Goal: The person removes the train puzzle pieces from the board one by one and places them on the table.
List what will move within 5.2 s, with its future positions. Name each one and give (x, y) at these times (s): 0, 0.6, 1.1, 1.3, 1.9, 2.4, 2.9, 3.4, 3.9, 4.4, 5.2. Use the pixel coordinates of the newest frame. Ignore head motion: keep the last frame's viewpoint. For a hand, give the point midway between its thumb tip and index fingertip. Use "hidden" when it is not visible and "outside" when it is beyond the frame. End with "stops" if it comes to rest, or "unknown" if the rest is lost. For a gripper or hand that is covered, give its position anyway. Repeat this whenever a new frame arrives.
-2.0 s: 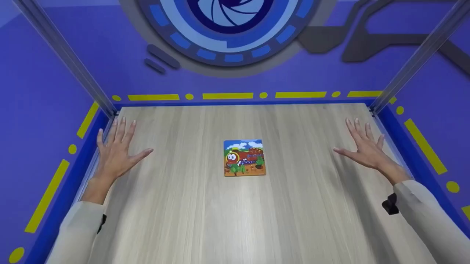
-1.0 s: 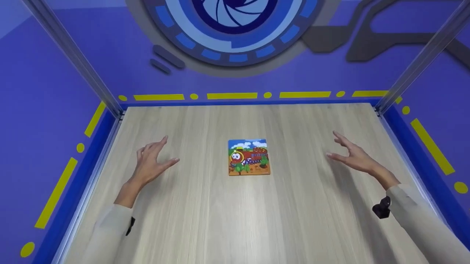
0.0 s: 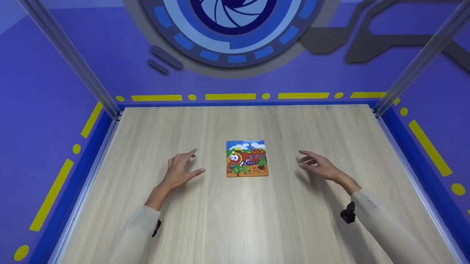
square train puzzle board: (247, 158) (247, 158) (246, 158) (247, 158) (242, 166) stops
puzzle piece with cloud and red wagon top: (257, 149) (257, 149) (257, 149) (258, 149) (253, 156) stops
puzzle piece with cloud and blue sky tab: (246, 147) (246, 147) (246, 147) (247, 147) (242, 155) stops
corner puzzle piece with sky and green hill: (234, 148) (234, 148) (234, 148) (235, 148) (230, 155) (228, 157) hidden hidden hidden hidden hidden
puzzle piece with red train carriage: (256, 158) (256, 158) (256, 158) (256, 158) (252, 167) stops
left hand: (203, 162) (221, 163) (232, 162) (233, 165) (230, 174) (239, 170) (248, 165) stops
right hand: (303, 161) (280, 161) (267, 164) (266, 166) (263, 173) (260, 176) (260, 176) (261, 163) (254, 160) stops

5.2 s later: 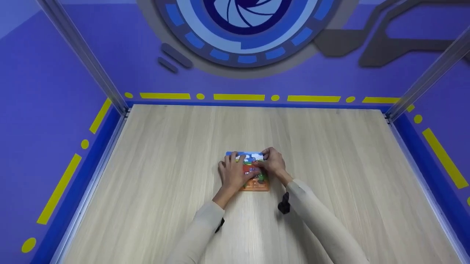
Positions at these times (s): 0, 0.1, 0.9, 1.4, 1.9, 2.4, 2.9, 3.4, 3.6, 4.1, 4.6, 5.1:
puzzle piece with cloud and red wagon top: (258, 159) (258, 159) (257, 158) (258, 157) (261, 157) (282, 155) (312, 158) (337, 166) (344, 169) stops
right hand: (262, 162) (262, 161) (260, 159) (261, 158) (264, 158) (285, 158) (314, 160) (341, 169) (346, 170) (349, 172) stops

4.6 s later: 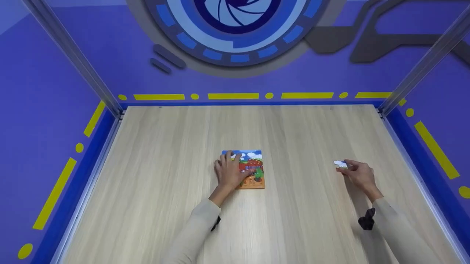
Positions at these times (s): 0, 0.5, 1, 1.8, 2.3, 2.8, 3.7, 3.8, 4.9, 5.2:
puzzle piece with cloud and blue sky tab: (244, 157) (244, 157) (244, 157) (244, 157) (244, 157) (241, 157) (241, 156) (244, 154) (290, 151) (299, 154)
right hand: (344, 167) (346, 166) (325, 161) (268, 161) (251, 159) (248, 159) (249, 156) (249, 155) (297, 152) (307, 154)

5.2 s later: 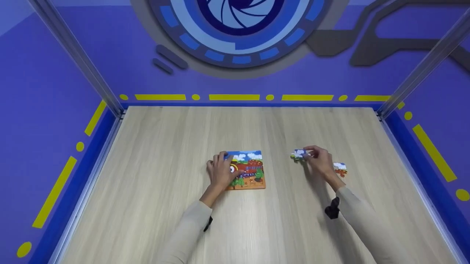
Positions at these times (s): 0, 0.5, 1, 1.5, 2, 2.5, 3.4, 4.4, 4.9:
puzzle piece with cloud and blue sky tab: (300, 155) (309, 160) (319, 162) (320, 162) (319, 163) (320, 163) hidden (320, 163) (320, 163)
right hand: (307, 156) (316, 160) (327, 163) (327, 163) (326, 165) (326, 166) (306, 160) (251, 157) (239, 161)

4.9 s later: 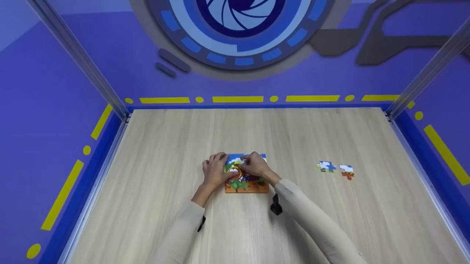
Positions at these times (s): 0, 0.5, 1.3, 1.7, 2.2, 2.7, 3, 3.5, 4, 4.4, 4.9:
corner puzzle piece with sky and green hill: (235, 161) (235, 161) (234, 162) (234, 161) (234, 162) (234, 162) (234, 161) (234, 160) (234, 161) (235, 160) (250, 157)
right hand: (242, 164) (242, 163) (241, 162) (241, 163) (242, 163) (241, 165) (241, 164) (241, 162) (240, 161) (242, 160) (256, 157)

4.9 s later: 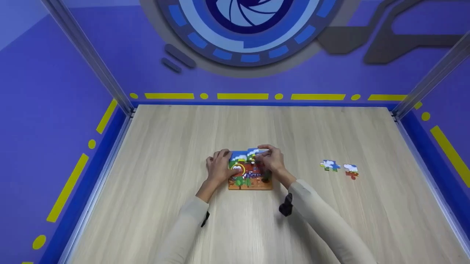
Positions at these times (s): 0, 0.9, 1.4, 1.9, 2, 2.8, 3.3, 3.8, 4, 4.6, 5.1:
corner puzzle piece with sky and green hill: (254, 154) (286, 154) (302, 157) (307, 161) stops
left hand: (240, 163) (240, 163) (240, 163) (240, 163) (240, 164) (240, 163) (244, 164) (256, 175) (256, 174) (259, 176) (260, 178)
right hand: (260, 155) (294, 155) (309, 158) (314, 163) (314, 163) (317, 163) (304, 164) (276, 172) (271, 172) stops

